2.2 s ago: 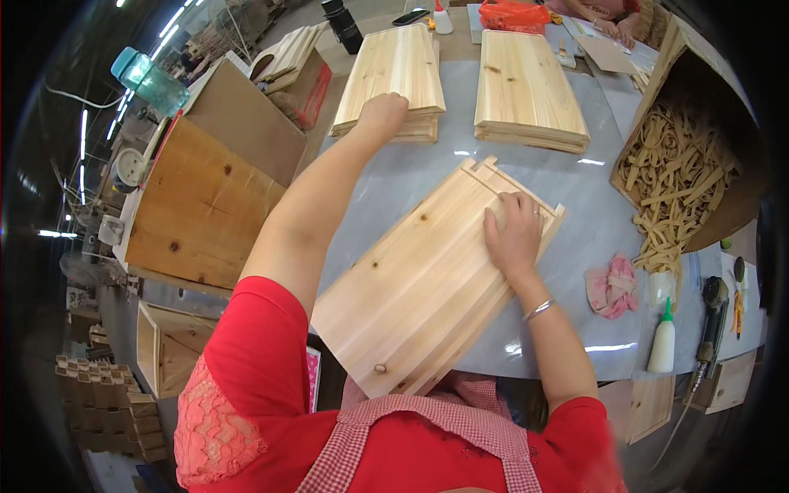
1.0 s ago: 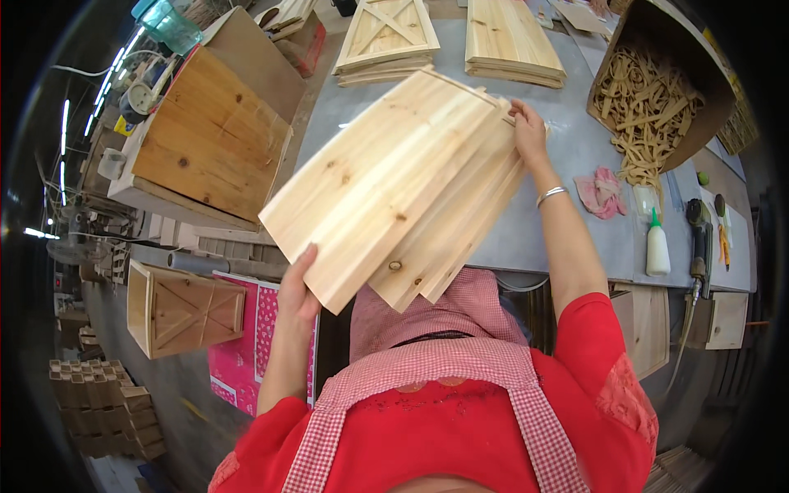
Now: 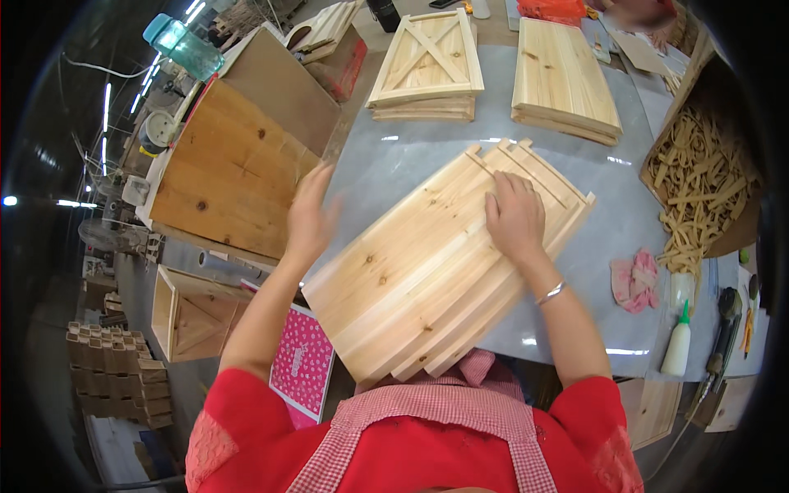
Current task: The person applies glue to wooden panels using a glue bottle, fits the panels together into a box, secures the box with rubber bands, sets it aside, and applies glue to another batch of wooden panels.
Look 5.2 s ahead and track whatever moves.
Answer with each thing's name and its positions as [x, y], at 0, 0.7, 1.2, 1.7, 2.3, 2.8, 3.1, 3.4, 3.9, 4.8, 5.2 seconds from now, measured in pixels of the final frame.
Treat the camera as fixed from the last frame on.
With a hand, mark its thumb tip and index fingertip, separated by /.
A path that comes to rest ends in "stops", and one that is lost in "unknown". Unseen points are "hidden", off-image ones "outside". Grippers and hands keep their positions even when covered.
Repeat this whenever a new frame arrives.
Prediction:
white glue bottle with green nozzle: [678, 345] [678, 345] [678, 345] [678, 345] [678, 345] [678, 345] [678, 345] [678, 345] [678, 345] [682, 283] [570, 164]
wooden panel with X-brace: [427, 57] [368, 46] [362, 255] [379, 262] [390, 263] [394, 261] [394, 263] [393, 262] [399, 257] stops
left hand: [337, 199]/[327, 172] [348, 107]/[343, 89] [285, 297]/[305, 282] [311, 303]/[328, 293] [324, 312]/[332, 300] [326, 306]/[333, 294] [327, 307]/[334, 295] [317, 303]/[299, 288] [457, 233]/[466, 210] [458, 237]/[467, 215] [459, 240]/[469, 217]
right hand: [491, 196]/[499, 175] [495, 195]/[500, 176] [525, 152]/[517, 161] [468, 190]/[477, 181] [484, 187]/[503, 177] [495, 183]/[508, 183] [495, 184]/[510, 185] [497, 188]/[511, 186] [496, 192]/[509, 187] [684, 297]/[689, 294] [565, 163]/[589, 155]

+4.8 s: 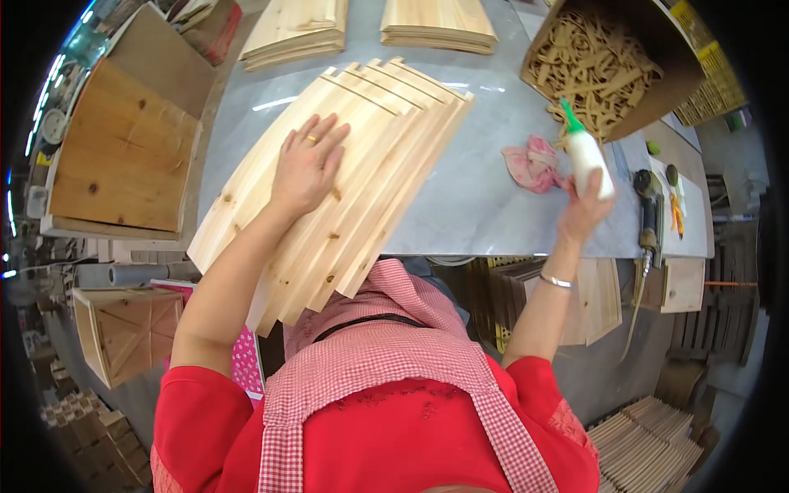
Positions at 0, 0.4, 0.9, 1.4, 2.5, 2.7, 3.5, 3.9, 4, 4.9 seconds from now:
white glue bottle with green nozzle: [586, 158] [444, 70] [489, 92] [431, 71] [391, 70] [428, 82] [365, 74] [440, 118] [452, 132] [425, 194]
right hand: [592, 169]/[597, 169] [438, 69]/[464, 61] [487, 94]/[504, 80] [428, 69]/[453, 63] [388, 68]/[414, 57] [422, 83]/[445, 68] [360, 71]/[387, 57] [440, 120]/[465, 106] [453, 133]/[477, 123] [437, 188]/[451, 184]

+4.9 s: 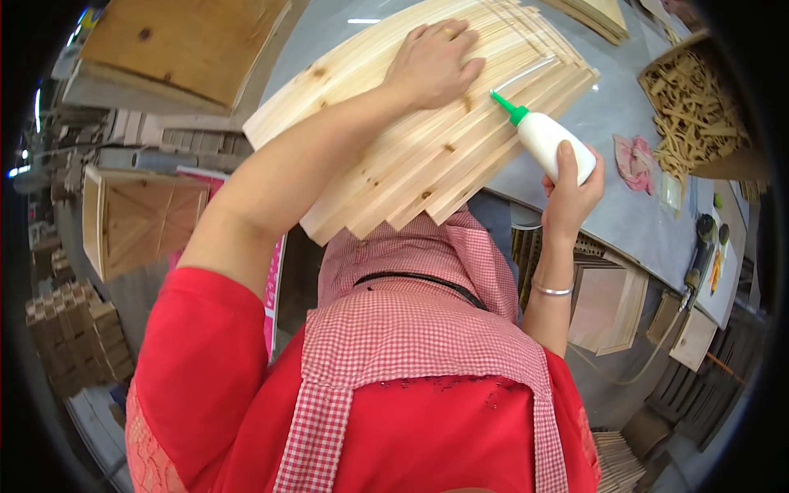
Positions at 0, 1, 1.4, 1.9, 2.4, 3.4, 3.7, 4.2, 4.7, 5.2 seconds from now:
white glue bottle with green nozzle: [551, 143] [433, 210] [598, 123] [586, 133] [469, 232] [611, 131] [606, 116] [551, 180] [477, 238] [518, 226]
left hand: [480, 61]/[473, 34] [482, 61]/[473, 35] [471, 63]/[467, 35] [475, 61]/[469, 32] [478, 59]/[467, 37] [469, 62]/[466, 34] [470, 63]/[465, 35] [473, 60]/[464, 31] [477, 57]/[467, 32] [212, 110]/[214, 110]
right hand: [567, 142]/[572, 145] [446, 224]/[467, 196] [622, 128]/[617, 135] [601, 133]/[602, 142] [471, 240]/[491, 220] [631, 133]/[629, 143] [621, 115]/[623, 129] [566, 181]/[572, 181] [482, 246]/[502, 228] [543, 237]/[544, 218]

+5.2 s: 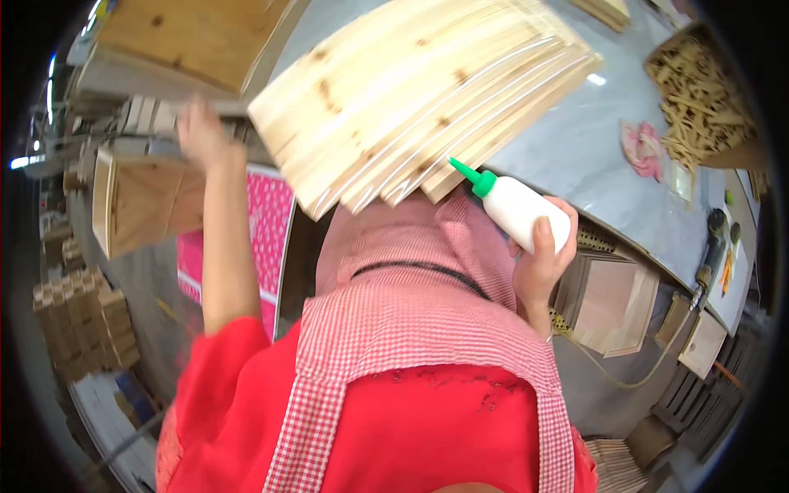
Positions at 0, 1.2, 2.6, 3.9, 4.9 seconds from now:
white glue bottle with green nozzle: [521, 211] [633, 97] [611, 207] [677, 223] [677, 223]
wooden panel with X-brace: [376, 92] [376, 92] [376, 92] [376, 92] [242, 32]
grooved pale wooden panel: [438, 121] [438, 121] [438, 121] [438, 121] outside
left hand: [219, 94]/[222, 94] [325, 160]/[378, 153] [354, 152]/[399, 142] [289, 159]/[327, 151] [151, 166]/[166, 115]
right hand: [543, 215]/[546, 198] [650, 95]/[652, 109] [615, 225]/[633, 223] [541, 270]/[545, 272] [477, 68]/[475, 31]

